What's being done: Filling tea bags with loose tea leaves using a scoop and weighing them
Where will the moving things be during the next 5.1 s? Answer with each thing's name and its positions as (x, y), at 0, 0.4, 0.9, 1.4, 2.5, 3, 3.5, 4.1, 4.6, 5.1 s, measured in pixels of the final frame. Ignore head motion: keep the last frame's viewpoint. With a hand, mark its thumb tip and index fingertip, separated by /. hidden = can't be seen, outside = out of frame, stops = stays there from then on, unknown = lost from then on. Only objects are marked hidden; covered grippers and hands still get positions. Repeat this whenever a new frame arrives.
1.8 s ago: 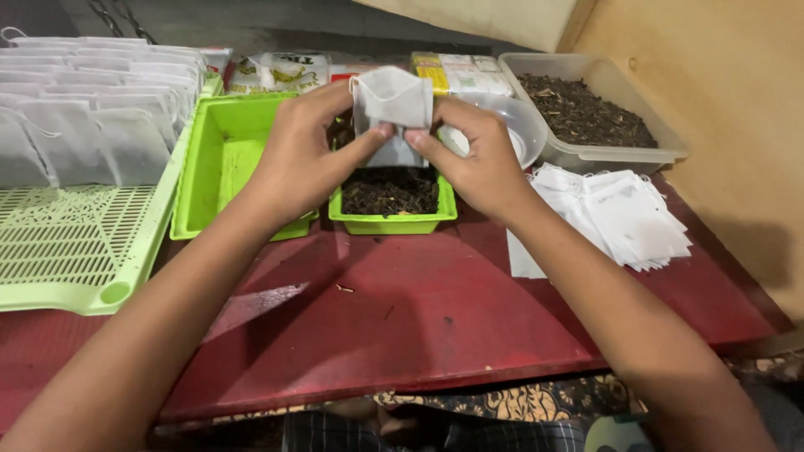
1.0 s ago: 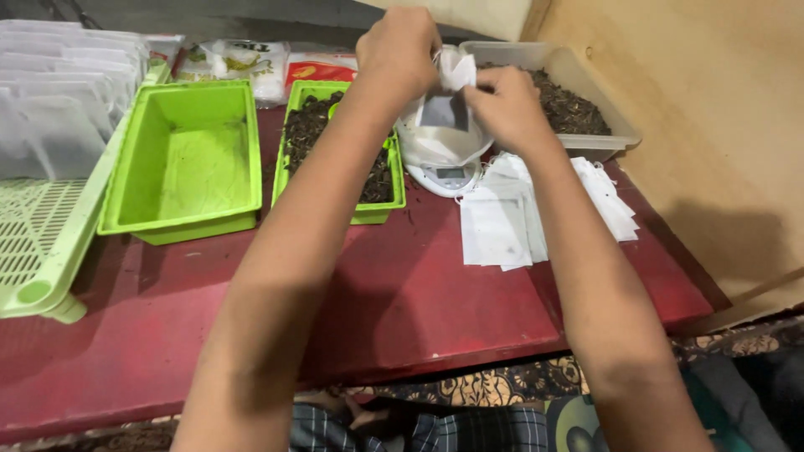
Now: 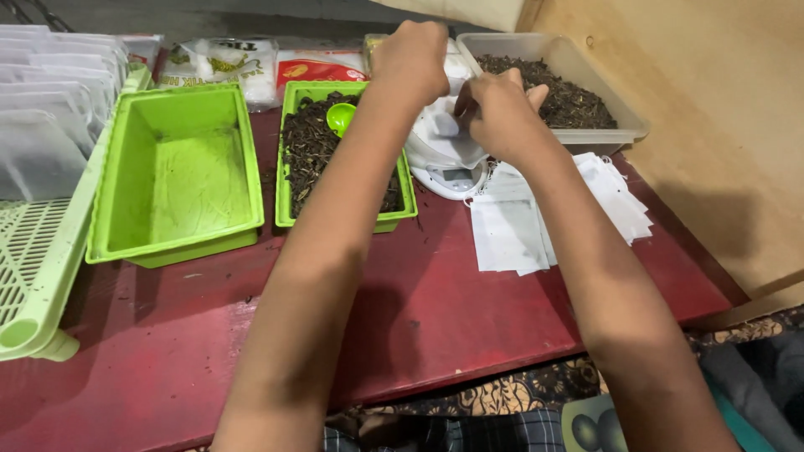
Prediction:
left hand: (428, 82)/(433, 60) (433, 125)/(439, 107) (411, 50)/(411, 40) (372, 84)/(372, 71) (401, 68)/(370, 74) (426, 76)/(378, 83) (404, 89)/(370, 79) (392, 81)/(367, 75) (389, 86)/(366, 78) (389, 86)/(366, 78)
right hand: (483, 119)/(469, 116) (491, 79)/(478, 89) (515, 72)/(507, 82) (510, 81)/(504, 86) (513, 82)/(503, 92) stops

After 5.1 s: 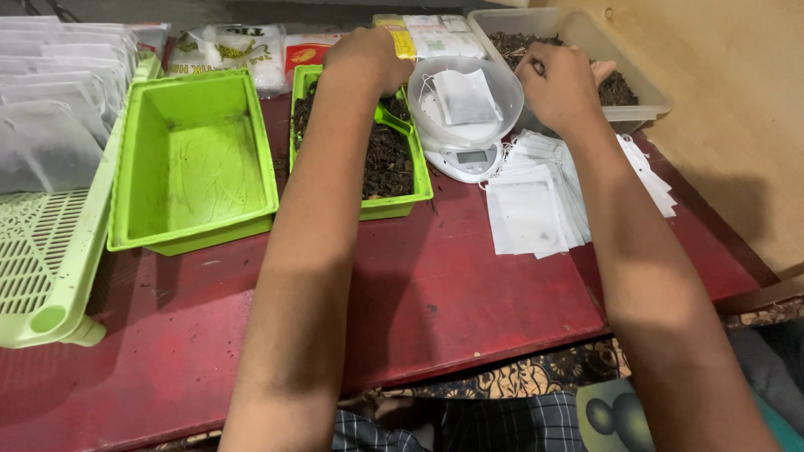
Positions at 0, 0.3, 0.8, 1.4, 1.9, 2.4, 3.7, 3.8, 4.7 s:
left hand: (402, 70)/(378, 61) (405, 69)/(379, 61) (403, 69)/(379, 59) (405, 69)/(380, 57) (413, 69)/(381, 58) (418, 73)/(382, 59) (406, 69)/(382, 58) (404, 67)/(381, 58) (399, 71)/(382, 57)

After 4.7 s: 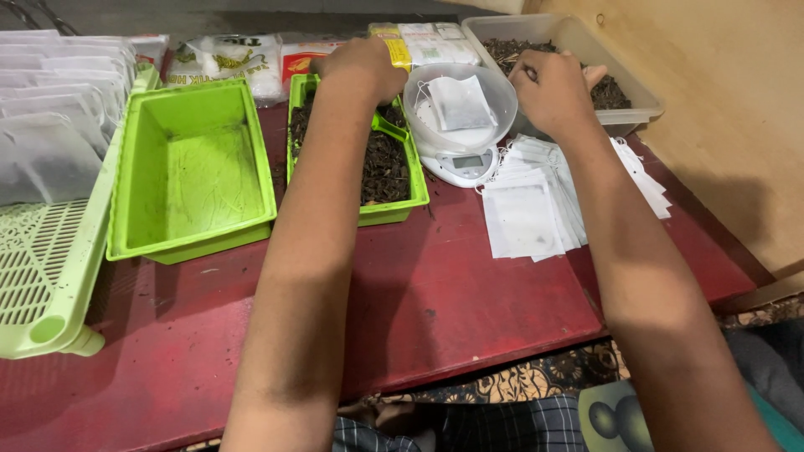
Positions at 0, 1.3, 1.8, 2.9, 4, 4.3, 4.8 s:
filled white tea bag: (461, 103) (452, 108) (452, 110) (440, 39) (169, 136) outside outside
left hand: (392, 78)/(376, 66) (418, 82)/(375, 62) (408, 84)/(375, 72) (433, 31)/(410, 32) (156, 136)/(137, 108) outside outside
right hand: (520, 74)/(514, 86) (452, 88)/(469, 95) (457, 81)/(471, 108) (478, 23)/outside (210, 138)/(199, 113) (20, 118)/(26, 101) (44, 133)/(35, 128)

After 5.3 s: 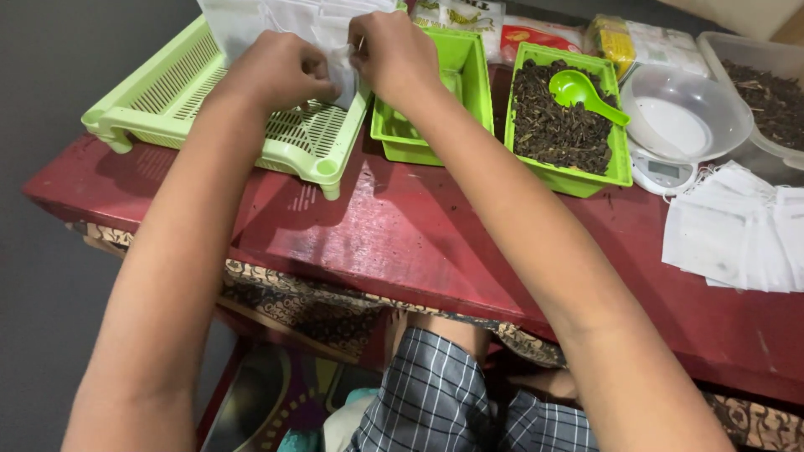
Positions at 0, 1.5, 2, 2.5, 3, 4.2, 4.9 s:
empty white tea bag: hidden hidden outside outside (667, 40) (607, 88) (616, 105)
left hand: (328, 95)/(320, 92) outside outside outside (637, 33)/(646, 19) (569, 103)/(573, 81) (617, 151)/(676, 59)
right hand: (364, 59)/(359, 52) outside outside outside outside (631, 134)/(598, 89) (638, 138)/(641, 131)

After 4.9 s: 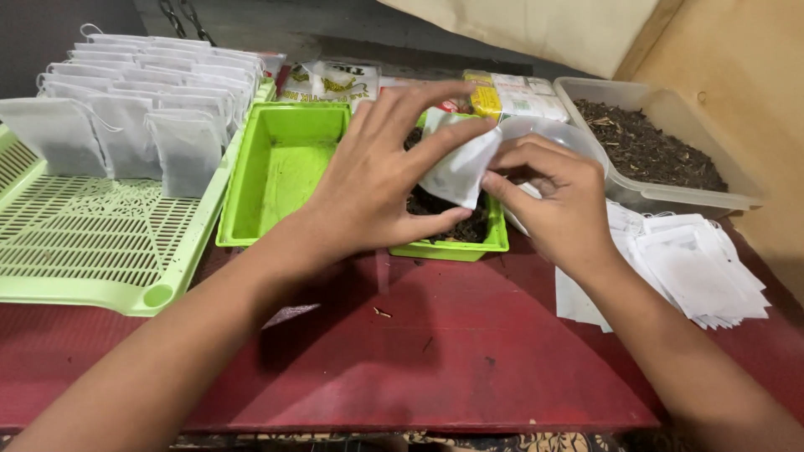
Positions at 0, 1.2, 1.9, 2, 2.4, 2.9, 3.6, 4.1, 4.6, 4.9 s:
empty white tea bag: (457, 161) (451, 183) (404, 138) (401, 135) (392, 120) (389, 124) stops
green plastic scoop: (455, 151) (455, 151) (455, 151) (455, 151) (453, 154) (470, 149) (461, 149) (442, 173) (435, 188) (438, 190)
left hand: (466, 206)/(489, 122) (473, 217)/(468, 147) (431, 155)/(402, 107) (428, 149)/(394, 105) (413, 126)/(380, 102) (411, 127)/(379, 122) (404, 123)/(376, 149) (395, 114)/(371, 155) stops
right hand: (488, 186)/(490, 180) (485, 189)/(472, 176) (497, 186)/(499, 177) (500, 184)/(501, 174) (493, 186)/(498, 174) (506, 173)/(508, 157) (502, 171)/(514, 161) (496, 176)/(515, 166) (475, 203)/(496, 193) (484, 198)/(503, 187)

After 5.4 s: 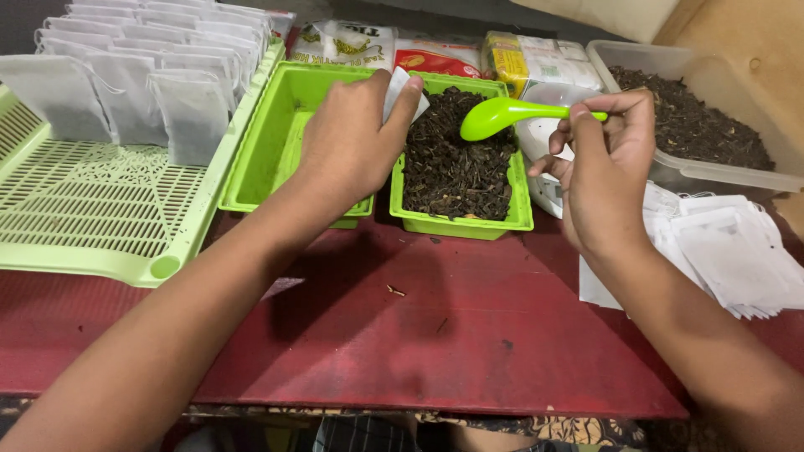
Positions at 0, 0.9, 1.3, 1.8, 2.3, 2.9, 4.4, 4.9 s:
empty white tea bag: (403, 95) (404, 107) (400, 101) (383, 68) (362, 66) (365, 71) (384, 79) (383, 81)
green plastic scoop: (506, 116) (508, 126) (500, 128) (475, 104) (425, 115) (429, 128) (482, 143) (462, 158)
left hand: (414, 86)/(385, 110) (415, 97)/(386, 123) (411, 96)/(377, 112) (394, 49)/(383, 73) (365, 59)/(375, 85) (361, 61)/(373, 80) (379, 79)/(386, 87) (381, 82)/(387, 99)
right hand: (576, 112)/(594, 101) (544, 129)/(565, 116) (537, 133)/(555, 121) (543, 122)/(561, 115) (481, 118)/(489, 107) (491, 126)/(499, 115) (537, 91)/(521, 87) (515, 119)/(487, 124)

